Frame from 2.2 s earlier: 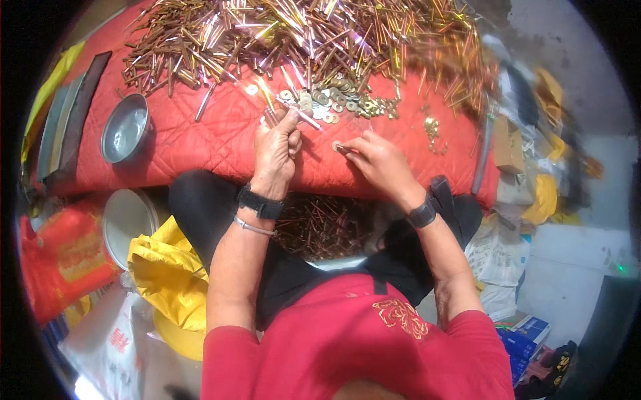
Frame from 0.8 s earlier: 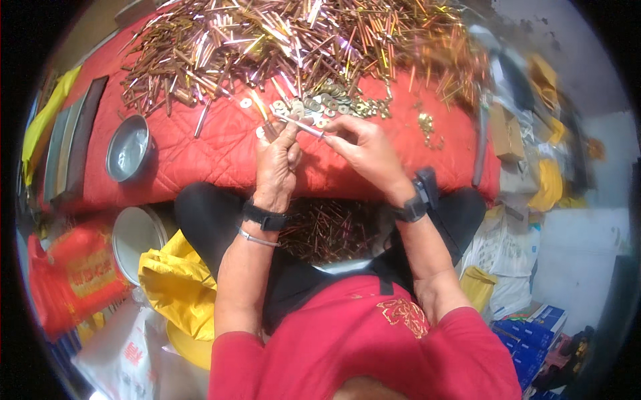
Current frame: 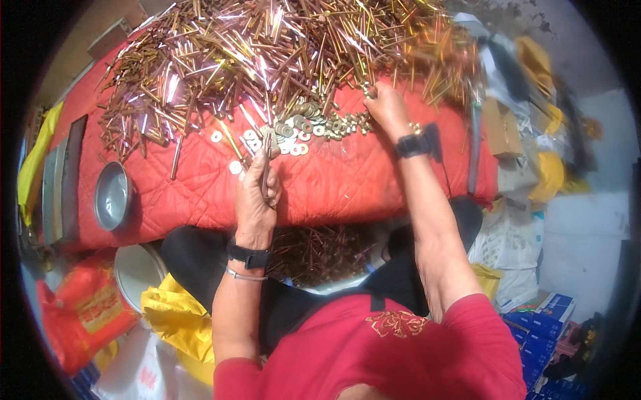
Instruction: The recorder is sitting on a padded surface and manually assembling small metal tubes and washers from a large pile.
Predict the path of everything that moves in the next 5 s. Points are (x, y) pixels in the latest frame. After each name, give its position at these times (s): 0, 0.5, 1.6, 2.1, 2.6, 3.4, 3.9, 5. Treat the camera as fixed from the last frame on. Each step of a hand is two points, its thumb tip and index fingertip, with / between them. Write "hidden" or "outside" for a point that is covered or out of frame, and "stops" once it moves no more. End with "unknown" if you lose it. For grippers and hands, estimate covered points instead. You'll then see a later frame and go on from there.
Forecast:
shiny metal sleeve tube: (266, 172) (302, 162) (315, 175) (314, 172) (313, 172) (314, 178) (318, 178) hidden
copper-coloured bolt: (266, 168) (307, 156) (319, 172) (318, 167) (317, 169) (317, 175) (321, 176) hidden
small brass nut: (370, 92) (324, 137) (328, 165) (327, 159) (325, 163) (322, 173) (325, 173) hidden
handful of metal tubes: (267, 172) (270, 172) (286, 173) (283, 172) (284, 172) (286, 174) (289, 178) (215, 166)
left hand: (260, 154)/(273, 152) (295, 165)/(302, 167) (312, 174)/(314, 178) (310, 172)/(313, 177) (311, 173)/(314, 178) (312, 176)/(311, 180) (312, 179)/(315, 182) (219, 147)/(224, 143)
right hand: (365, 99)/(372, 96) (332, 134)/(333, 131) (324, 153)/(315, 135) (326, 151)/(322, 122) (322, 154)/(324, 121) (321, 159)/(315, 136) (323, 161)/(312, 137) (390, 102)/(392, 97)

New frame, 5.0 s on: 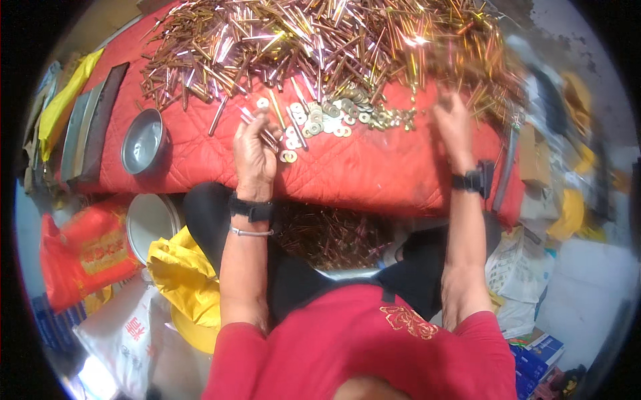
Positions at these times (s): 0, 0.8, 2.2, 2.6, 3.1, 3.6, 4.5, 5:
handful of metal tubes: (258, 129) (297, 121) (283, 126) (300, 147) (309, 156) hidden hidden hidden
shiny metal sleeve tube: hidden hidden (311, 129) (318, 127) (330, 136) (308, 152) (352, 158) (362, 154)
copper-coloured bolt: hidden (378, 136) hidden (356, 139) (346, 145) (309, 146) (358, 154) (368, 150)
flat metal washer: hidden (344, 152) (344, 147) (360, 141) hidden hidden hidden hidden
small brass nut: hidden hidden hidden hidden hidden (419, 90) (368, 147) (378, 144)
left hand: (266, 112)/(272, 109) (312, 114)/(321, 117) (294, 116)/(301, 111) (301, 121)/(308, 112) (317, 128)/(321, 120) (306, 128)/(320, 130) (351, 155)/(356, 160) (352, 156)/(356, 163)
right hand: (438, 106)/(441, 103) (378, 145)/(377, 135) (358, 148)/(358, 144) (366, 150)/(360, 137) (347, 125)/(348, 118) (418, 96)/(421, 93) (371, 143)/(367, 142) (374, 145)/(379, 148)

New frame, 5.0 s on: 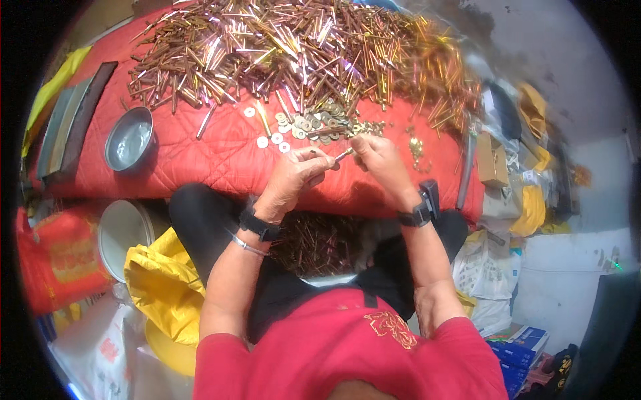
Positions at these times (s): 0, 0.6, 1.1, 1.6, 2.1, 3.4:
copper-coloured bolt: (344, 155) (338, 156) (340, 157) (340, 168) (343, 166) hidden
small brass nut: (352, 150) (345, 151) (348, 152) (345, 165) (350, 163) hidden
right hand: (348, 151)/(352, 154) (348, 141)/(349, 147) (348, 144)/(349, 154) (340, 152)/(349, 154) (351, 153)/(354, 161) (409, 130)/(410, 128)

